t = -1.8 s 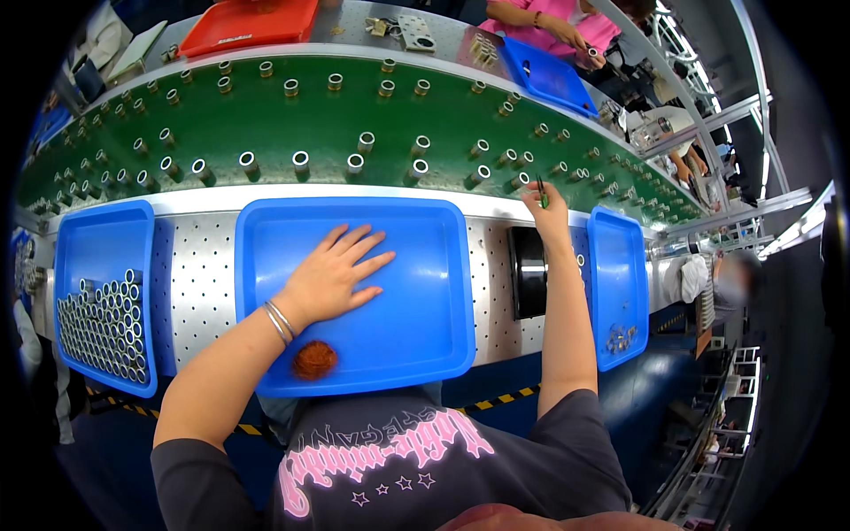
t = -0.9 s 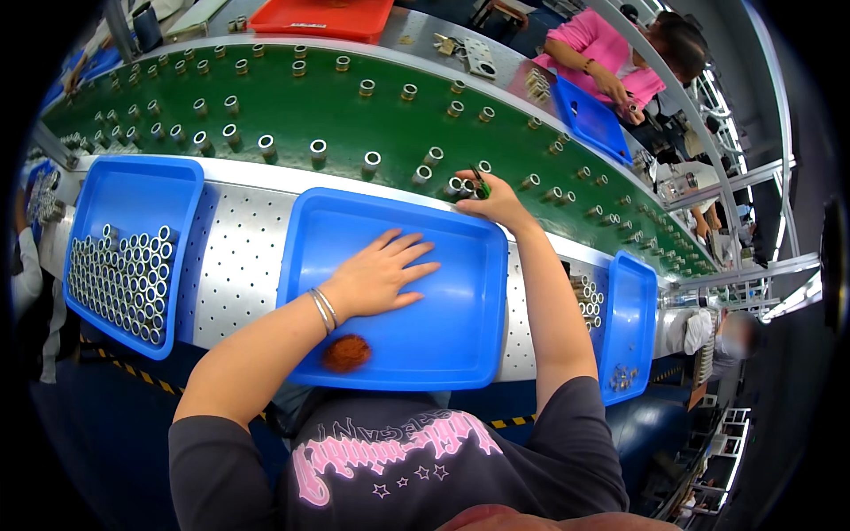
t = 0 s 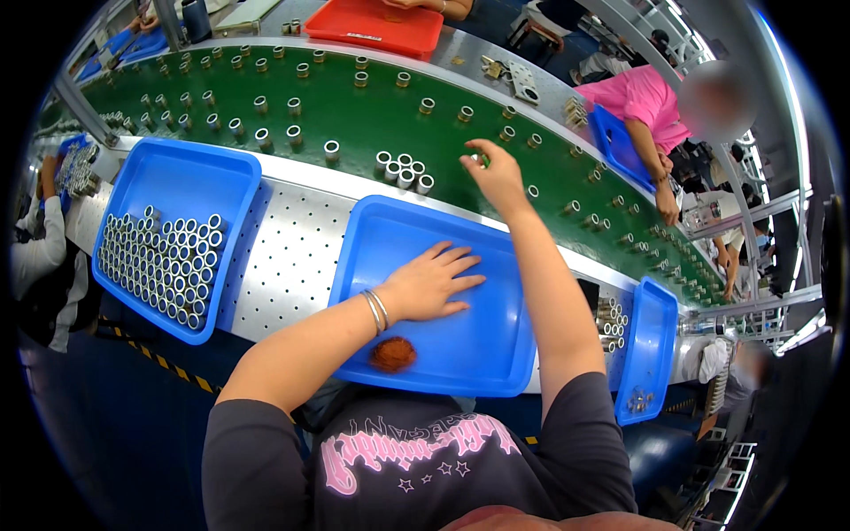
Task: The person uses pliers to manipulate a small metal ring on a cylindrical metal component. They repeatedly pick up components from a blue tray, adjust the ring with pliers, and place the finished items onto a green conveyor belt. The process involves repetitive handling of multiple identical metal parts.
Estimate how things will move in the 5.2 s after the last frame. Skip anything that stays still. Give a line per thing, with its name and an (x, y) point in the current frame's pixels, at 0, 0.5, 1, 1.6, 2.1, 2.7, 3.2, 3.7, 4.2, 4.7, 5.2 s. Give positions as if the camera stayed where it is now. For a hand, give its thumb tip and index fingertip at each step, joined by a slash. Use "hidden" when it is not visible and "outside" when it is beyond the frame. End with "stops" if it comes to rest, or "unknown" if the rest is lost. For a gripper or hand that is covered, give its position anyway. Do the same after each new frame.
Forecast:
small green-handled pliers: (483, 159) (489, 168) (523, 210) (538, 231) stops
metal cylinder: (477, 159) (482, 172) (492, 179) stops
handful of metal cylinders: (404, 171) (404, 171) (404, 171) (404, 176) (421, 171) (391, 147) (215, 187) (209, 198) stops
left hand: (466, 306)/(482, 277) (465, 304)/(481, 277) (460, 293)/(473, 270) (424, 200)/(414, 151) (438, 182)/(436, 162) (410, 159)/(405, 144) (229, 190)/(217, 176) (223, 193)/(215, 175) (221, 191)/(216, 182) (220, 193)/(214, 182) (211, 187)/(212, 176)
right hand: (464, 162)/(472, 146) (478, 174)/(486, 169) (511, 206)/(514, 200) (528, 223)/(525, 226) stops

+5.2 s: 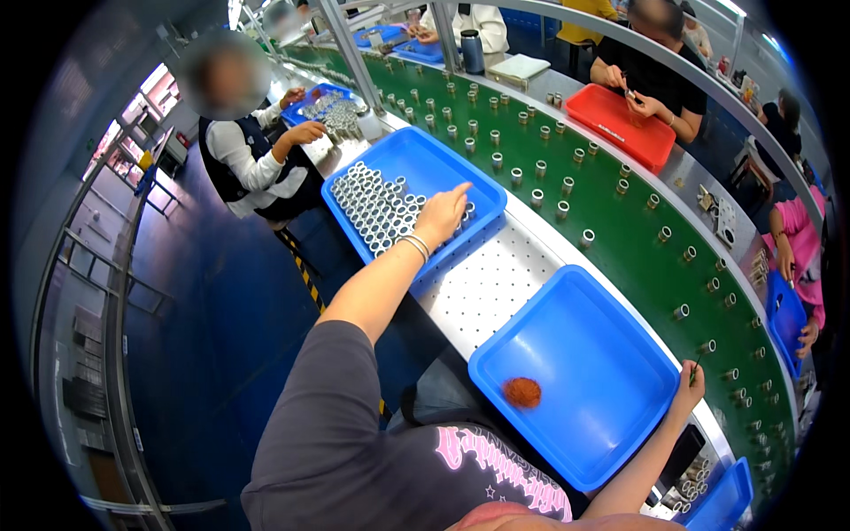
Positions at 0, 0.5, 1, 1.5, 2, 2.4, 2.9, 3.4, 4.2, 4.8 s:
small green-handled pliers: (693, 373) (692, 371) (692, 370) (691, 368) (691, 367) (690, 367) (688, 365) (687, 364) (685, 362) (673, 351)
left hand: (466, 202)/(469, 193) (467, 203)/(460, 198) (465, 201)/(460, 199) (462, 198)/(458, 197) (463, 198)/(458, 197) (462, 196)/(457, 195) (460, 195)/(456, 193) (454, 193)/(455, 193) (453, 192)/(452, 192) (430, 187)/(433, 186)
right hand: (689, 362)/(685, 364) (687, 361)/(684, 363) (686, 360)/(683, 362) (686, 356)/(683, 359) (686, 358)/(682, 359) (686, 356)/(682, 357) (684, 354)/(681, 355) (682, 354)/(679, 355) (680, 351)/(677, 353) (669, 340)/(672, 338)

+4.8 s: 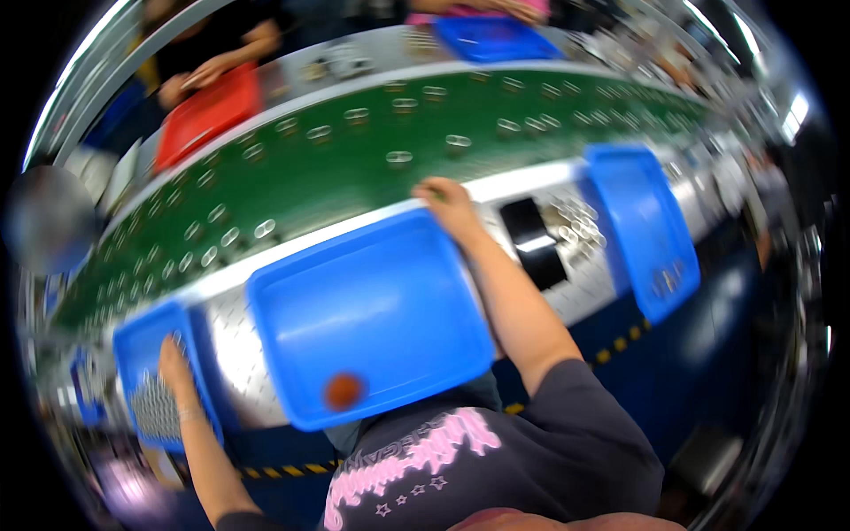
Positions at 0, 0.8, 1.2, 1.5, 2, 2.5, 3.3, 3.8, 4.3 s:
small green-handled pliers: (434, 192) (430, 187) (419, 184) (433, 189) (441, 188) (458, 180) (463, 172) stops
left hand: (170, 340)/(172, 334) (191, 330)/(183, 320) (201, 305)/(196, 294) (151, 352)/(152, 346) (148, 361)/(149, 354) (178, 356)/(164, 341) (151, 376)/(156, 376) (154, 373)/(155, 365) (197, 355)/(184, 332)
right hand: (418, 193)/(420, 186) (416, 182)/(417, 185) (408, 186)/(412, 191) (422, 189)/(422, 188) (426, 187)/(427, 191) (442, 179)/(441, 183) (448, 174)/(447, 178) stops

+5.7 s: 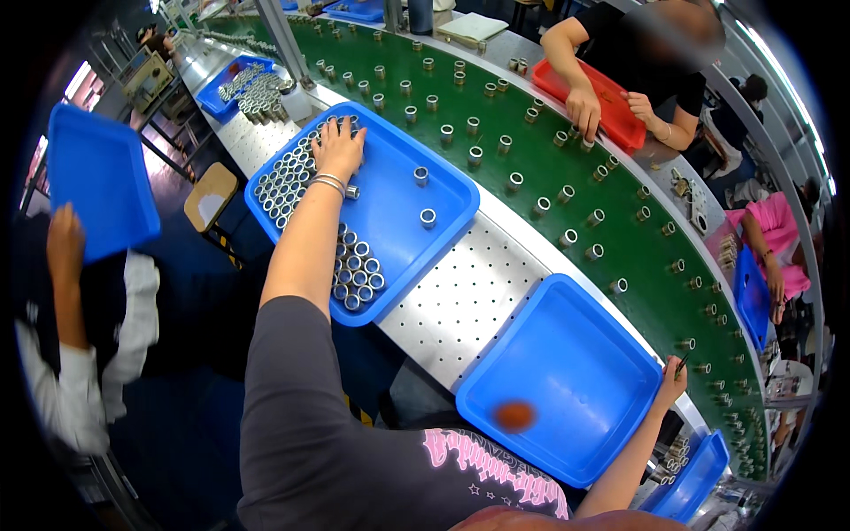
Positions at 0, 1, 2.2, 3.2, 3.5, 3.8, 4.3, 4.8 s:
left hand: (363, 131)/(344, 117) (355, 180)/(368, 173) (342, 176)/(353, 152) (347, 148)/(348, 121) (322, 104)/(326, 82) (315, 119)/(319, 95) (320, 122)/(319, 90) (322, 116)/(321, 85)
right hand: (675, 358)/(669, 358) (674, 357)/(668, 358) (674, 355)/(669, 355) (675, 352)/(669, 353) (677, 352)/(670, 355) (677, 353)/(670, 355) (678, 355)/(672, 357) (680, 358)/(686, 356)

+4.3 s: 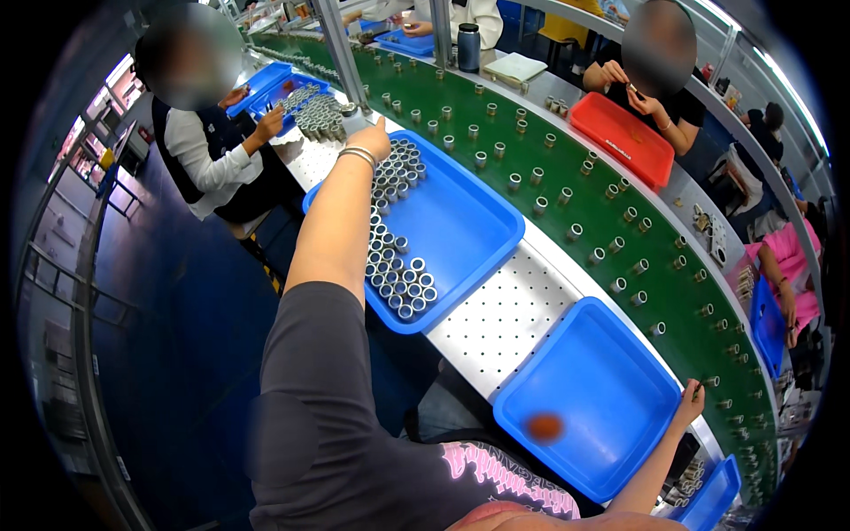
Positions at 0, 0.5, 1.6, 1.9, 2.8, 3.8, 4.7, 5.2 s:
left hand: (380, 146)/(379, 117) (382, 141)/(381, 112) (362, 124)/(358, 98) (322, 111)/(309, 94) (409, 177)/(409, 154) (440, 202)/(442, 169) (399, 174)/(396, 165) (397, 177)/(394, 166)

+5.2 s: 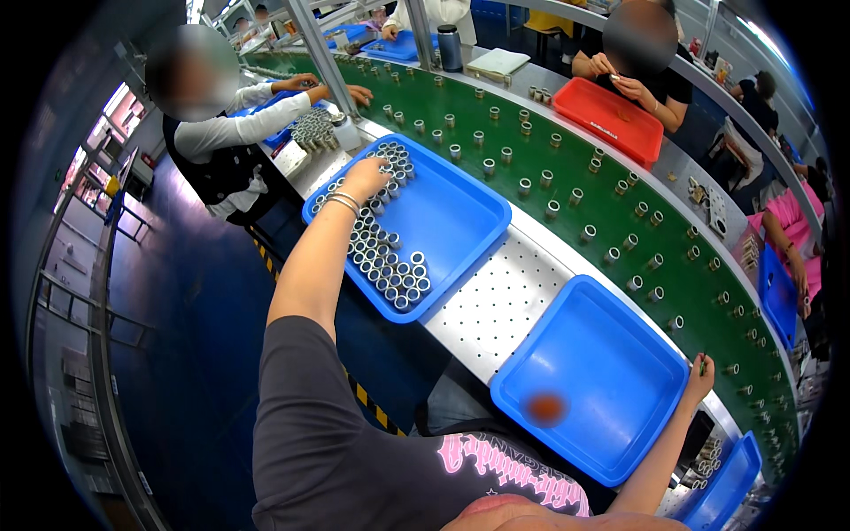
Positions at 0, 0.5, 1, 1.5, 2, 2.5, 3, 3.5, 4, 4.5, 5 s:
small green-handled pliers: (703, 366) (704, 366) (702, 368) (703, 367) (704, 365) (691, 336) (638, 373) (590, 386) (620, 396) (606, 394) (609, 393)
metal cylinder: hidden hidden hidden hidden hidden (685, 330) (612, 367) (576, 373) (593, 355) (591, 360) (580, 363)
left hand: (391, 177)/(388, 166) (436, 218)/(436, 188) (444, 231)/(438, 185) (444, 231)/(438, 184) (437, 214)/(433, 184) (553, 303)/(566, 284) (595, 376)/(610, 357) (575, 388)/(597, 358) (576, 361)/(586, 341) (579, 377)/(588, 349) (576, 376)/(585, 349)
right hand: (700, 356)/(699, 356) (700, 357)/(700, 357) (701, 357)/(701, 356) (701, 357)/(699, 357) (699, 360)/(705, 353) (685, 335)/(687, 332) (617, 376)/(617, 370) (583, 382)/(586, 375) (596, 388)/(603, 383) (591, 381)/(597, 377) (591, 378)/(597, 380)

